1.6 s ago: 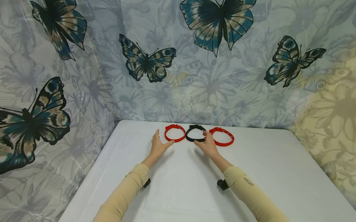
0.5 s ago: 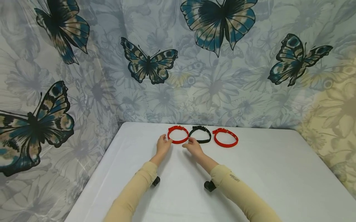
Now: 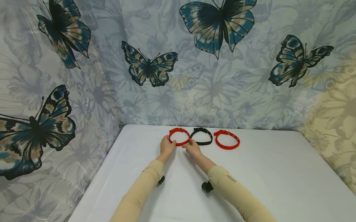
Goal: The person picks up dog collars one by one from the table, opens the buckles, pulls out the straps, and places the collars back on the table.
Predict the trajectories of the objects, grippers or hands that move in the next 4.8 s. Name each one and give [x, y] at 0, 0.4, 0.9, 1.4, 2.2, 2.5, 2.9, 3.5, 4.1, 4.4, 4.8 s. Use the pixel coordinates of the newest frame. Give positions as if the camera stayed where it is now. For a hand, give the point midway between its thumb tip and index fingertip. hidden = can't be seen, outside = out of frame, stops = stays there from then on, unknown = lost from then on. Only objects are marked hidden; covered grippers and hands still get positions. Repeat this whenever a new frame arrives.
red dog collar: [179, 137] [179, 137] [177, 140] [176, 142] [185, 148] [188, 151] [191, 154] [197, 160] [200, 170] stops
left hand: [175, 139] [175, 139] [174, 141] [174, 145] [181, 152] [185, 155] [188, 162] [193, 169] [194, 176] stops
right hand: [191, 143] [190, 143] [190, 144] [190, 146] [197, 152] [201, 155] [204, 159] [209, 168] [215, 176] stops

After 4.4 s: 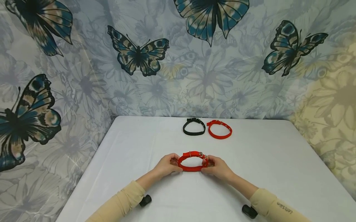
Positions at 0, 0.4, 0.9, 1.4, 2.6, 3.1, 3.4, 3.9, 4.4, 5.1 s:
left hand: [187, 166] [186, 166] [187, 164] [187, 165] [187, 162] [186, 162] [187, 161] [192, 160] stops
right hand: [207, 167] [207, 168] [207, 168] [208, 166] [208, 164] [208, 162] [208, 162] [207, 162] [204, 158] [201, 158]

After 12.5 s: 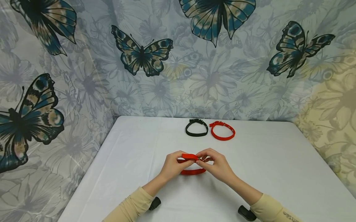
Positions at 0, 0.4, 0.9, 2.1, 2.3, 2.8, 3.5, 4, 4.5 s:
left hand: [198, 161] [198, 161] [199, 159] [198, 157] [198, 156] [197, 156] [197, 156] [196, 156] [193, 155]
right hand: [201, 160] [199, 160] [199, 158] [199, 152] [199, 152] [200, 152] [199, 152] [200, 152] [202, 161]

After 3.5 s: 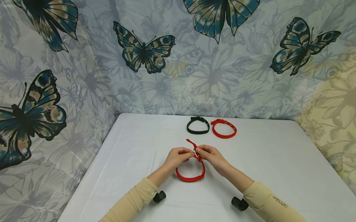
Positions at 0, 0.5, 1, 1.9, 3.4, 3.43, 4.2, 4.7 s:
left hand: [199, 154] [198, 154] [195, 153] stops
right hand: [201, 150] [201, 150] [203, 159] [205, 158] [204, 156] stops

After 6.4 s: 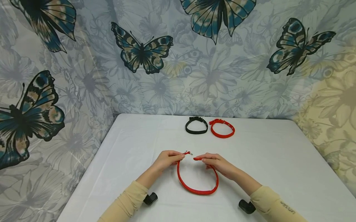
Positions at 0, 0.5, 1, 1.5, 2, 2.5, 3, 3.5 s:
red dog collar: [197, 176] [197, 175] [199, 161] [200, 146] stops
left hand: [189, 157] [180, 151] [171, 142] [168, 140] [168, 141] [166, 142] [163, 143] [162, 142]
right hand: [203, 160] [218, 151] [234, 143] [242, 142] [243, 145] [243, 147] stops

